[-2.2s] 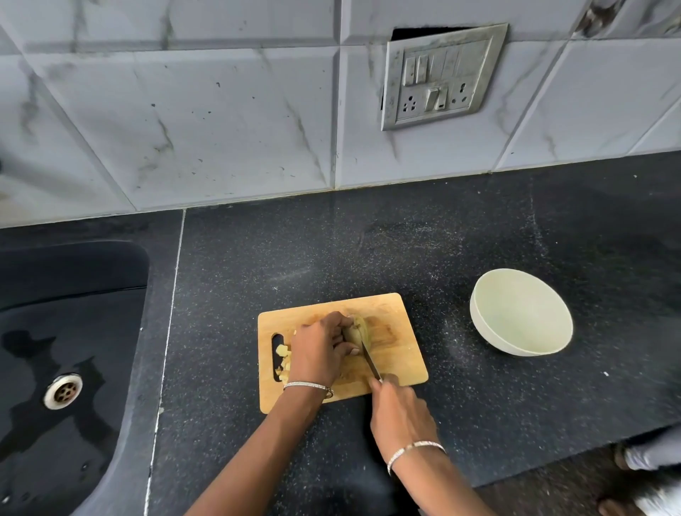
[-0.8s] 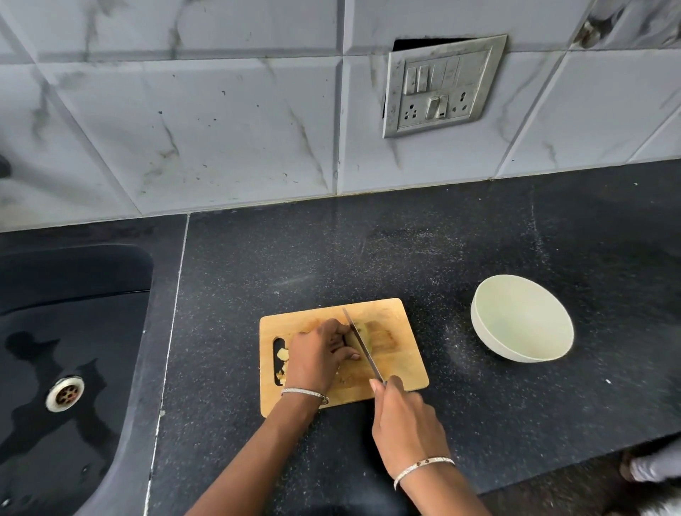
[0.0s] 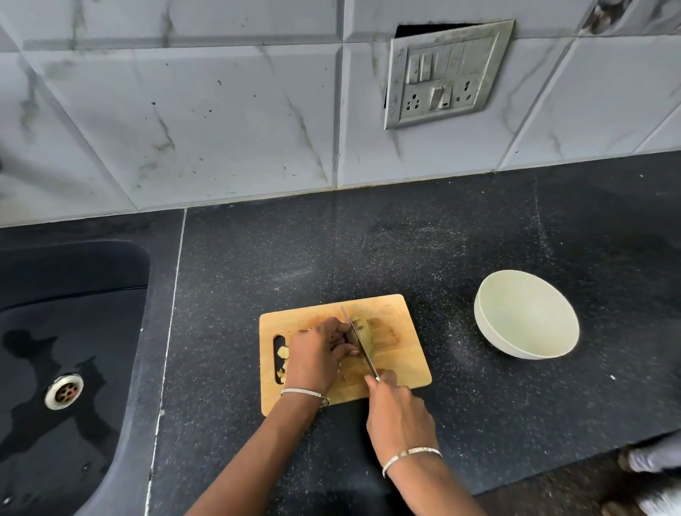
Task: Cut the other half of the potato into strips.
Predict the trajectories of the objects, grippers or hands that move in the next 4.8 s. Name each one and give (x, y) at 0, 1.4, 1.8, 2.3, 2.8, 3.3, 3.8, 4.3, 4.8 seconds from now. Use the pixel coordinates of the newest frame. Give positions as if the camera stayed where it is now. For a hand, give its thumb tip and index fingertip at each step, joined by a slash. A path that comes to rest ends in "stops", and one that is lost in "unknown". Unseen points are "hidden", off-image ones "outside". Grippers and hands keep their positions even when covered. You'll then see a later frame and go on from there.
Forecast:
kitchen knife: (369, 361) (373, 362) (369, 359) (369, 364) (369, 369) (401, 415) (417, 374) (400, 372) (389, 360)
left hand: (353, 345)/(350, 328) (352, 348)/(349, 336) (352, 343)/(352, 338) (349, 340)/(350, 336) (349, 339)/(347, 338) (349, 343)/(346, 331) (357, 328)/(382, 328) (366, 347)/(361, 318) (370, 346)/(368, 317)
right hand: (367, 370)/(377, 377) (376, 378)/(385, 381) (368, 369)/(378, 375) (371, 377)/(381, 380) (369, 380)/(380, 384) (419, 443)/(426, 450) (431, 408)/(433, 437) (410, 393)/(415, 422) (399, 377)/(400, 404)

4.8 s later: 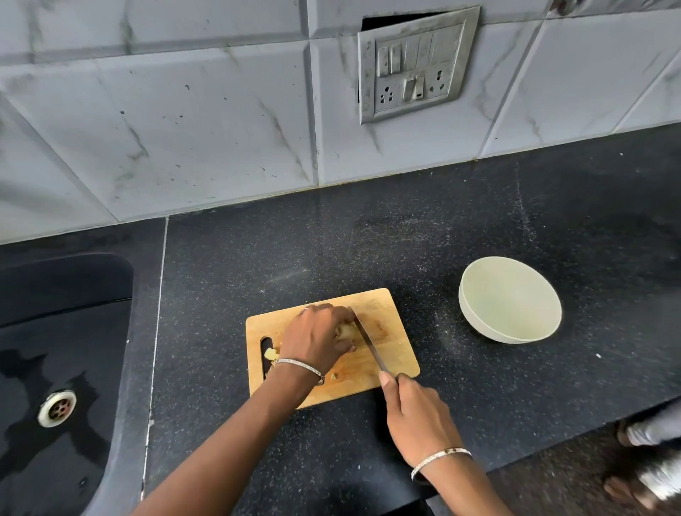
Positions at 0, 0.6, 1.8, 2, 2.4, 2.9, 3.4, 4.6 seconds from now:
kitchen knife: (376, 354) (368, 345) (377, 370) (391, 392) (372, 354) (361, 339) (367, 355) (367, 356)
right hand: (385, 371)/(388, 397) (374, 358)/(376, 373) (384, 391)/(390, 411) (404, 409)/(414, 434) (380, 373)/(387, 397) (366, 357)/(371, 370) (368, 368)/(378, 378) (371, 375)/(378, 383)

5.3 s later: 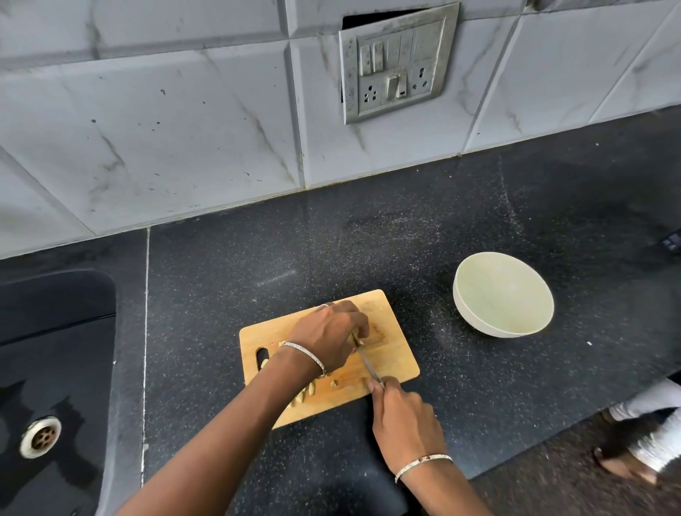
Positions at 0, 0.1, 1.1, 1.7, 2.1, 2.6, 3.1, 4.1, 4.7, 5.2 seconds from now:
kitchen knife: (370, 367) (370, 366) (411, 416) (399, 370) (383, 357) (365, 360) (354, 346) (361, 367) (365, 374) (363, 367)
left hand: (353, 342)/(367, 333) (354, 339)/(369, 332) (355, 346)/(360, 334) (360, 341)/(357, 324) (359, 343)/(348, 311) (345, 341)/(343, 324) (346, 340)/(341, 324) (347, 344)/(338, 327) (349, 343)/(345, 323) (347, 356)/(347, 315)
right hand: (371, 379)/(378, 386) (372, 379)/(378, 385) (437, 448)/(436, 443) (412, 395)/(421, 423) (397, 384)/(406, 412) (373, 380)/(379, 403) (358, 366)/(363, 375) (362, 380)/(372, 385) (369, 390)/(378, 401) (367, 381)/(373, 384)

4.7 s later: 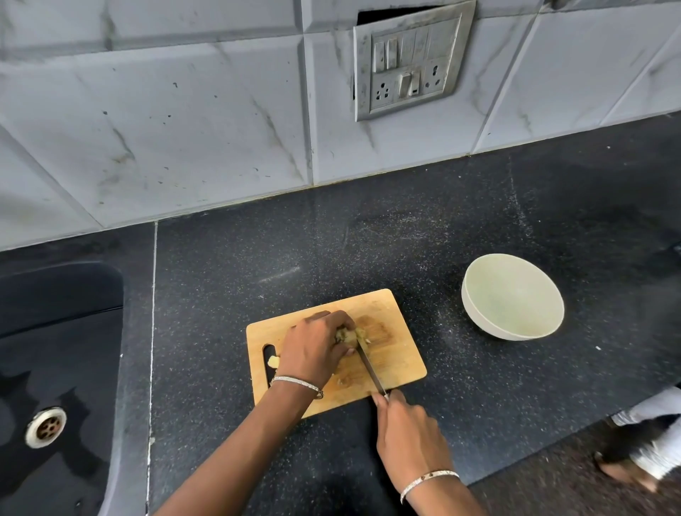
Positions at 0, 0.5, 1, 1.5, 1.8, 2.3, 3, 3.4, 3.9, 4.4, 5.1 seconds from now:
kitchen knife: (372, 373) (370, 366) (374, 374) (374, 373) (376, 376) (385, 388) (421, 375) (419, 366) (410, 355) (397, 350) (384, 336)
potato half: (349, 337) (349, 337) (360, 336) (358, 332) (356, 333) (351, 336) (358, 336) (371, 332) stops
left hand: (356, 342)/(353, 321) (354, 354)/(355, 314) (375, 343)/(353, 317) (369, 335)/(353, 317) (377, 340)/(355, 320) (355, 355)/(349, 309) (362, 350)/(356, 313) (375, 344)/(368, 310) (377, 347)/(365, 313) (376, 344)/(373, 323) (373, 341)/(369, 328)
right hand: (376, 389)/(384, 401) (374, 380)/(380, 383) (373, 379)/(379, 381) (375, 383)/(382, 386) (378, 388)/(386, 400) (391, 411)/(398, 424) (433, 404)/(442, 429) (430, 391)/(438, 416) (420, 382)/(427, 405) (406, 373)/(413, 397) (390, 354)/(396, 361)

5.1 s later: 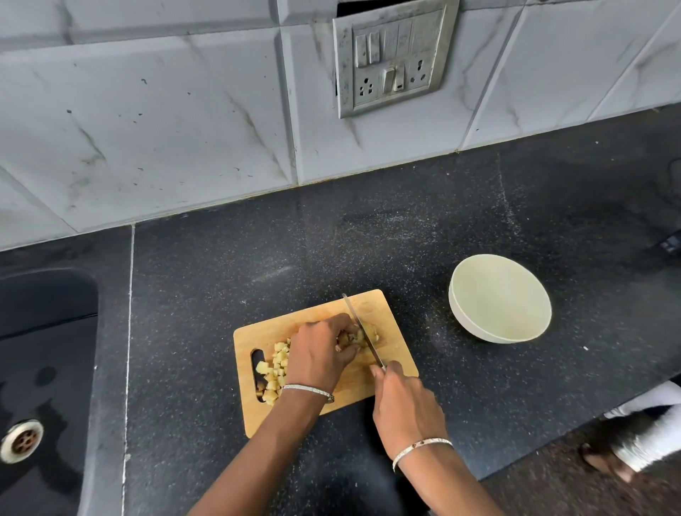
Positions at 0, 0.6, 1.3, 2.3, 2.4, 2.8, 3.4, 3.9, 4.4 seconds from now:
kitchen knife: (369, 343) (371, 355) (374, 363) (380, 365) (376, 361) (362, 342) (364, 353) (384, 393) (374, 367)
right hand: (374, 361)/(382, 367) (372, 366)/(381, 372) (373, 379)/(382, 382) (392, 390)/(396, 404) (386, 384)/(391, 394) (365, 359)/(375, 364) (366, 366)/(376, 371) (390, 420)/(401, 430) (385, 389)/(391, 401)

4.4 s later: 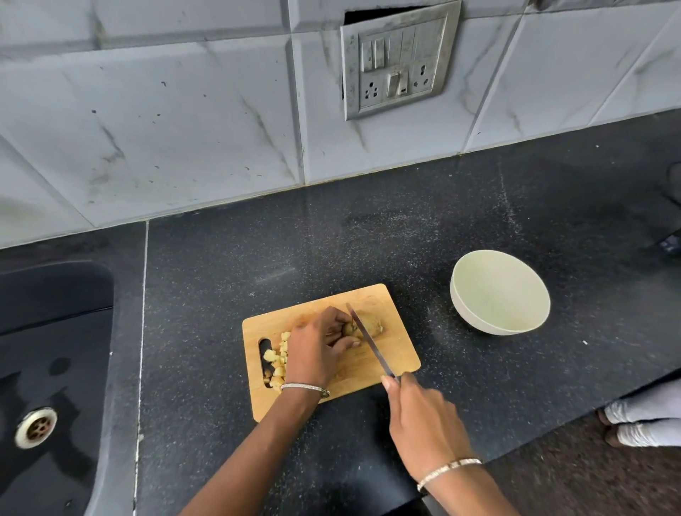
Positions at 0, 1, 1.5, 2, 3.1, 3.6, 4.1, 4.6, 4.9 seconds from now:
kitchen knife: (378, 353) (367, 353) (381, 378) (375, 365) (369, 357) (372, 358) (375, 363) (404, 410) (429, 407)
left hand: (360, 341)/(349, 324) (357, 339)/(353, 324) (357, 341)/(351, 327) (356, 342)/(350, 326) (345, 311)/(357, 312) (376, 332)/(358, 307) (375, 326)/(357, 311) (376, 336)/(361, 303) (367, 333)/(360, 312)
right hand: (388, 373)/(394, 386) (367, 366)/(377, 371) (387, 402)/(398, 415) (379, 380)/(390, 388) (369, 368)/(378, 371) (372, 363)/(381, 373) (374, 372)/(381, 380) (424, 433)/(424, 434) (444, 437)/(451, 443)

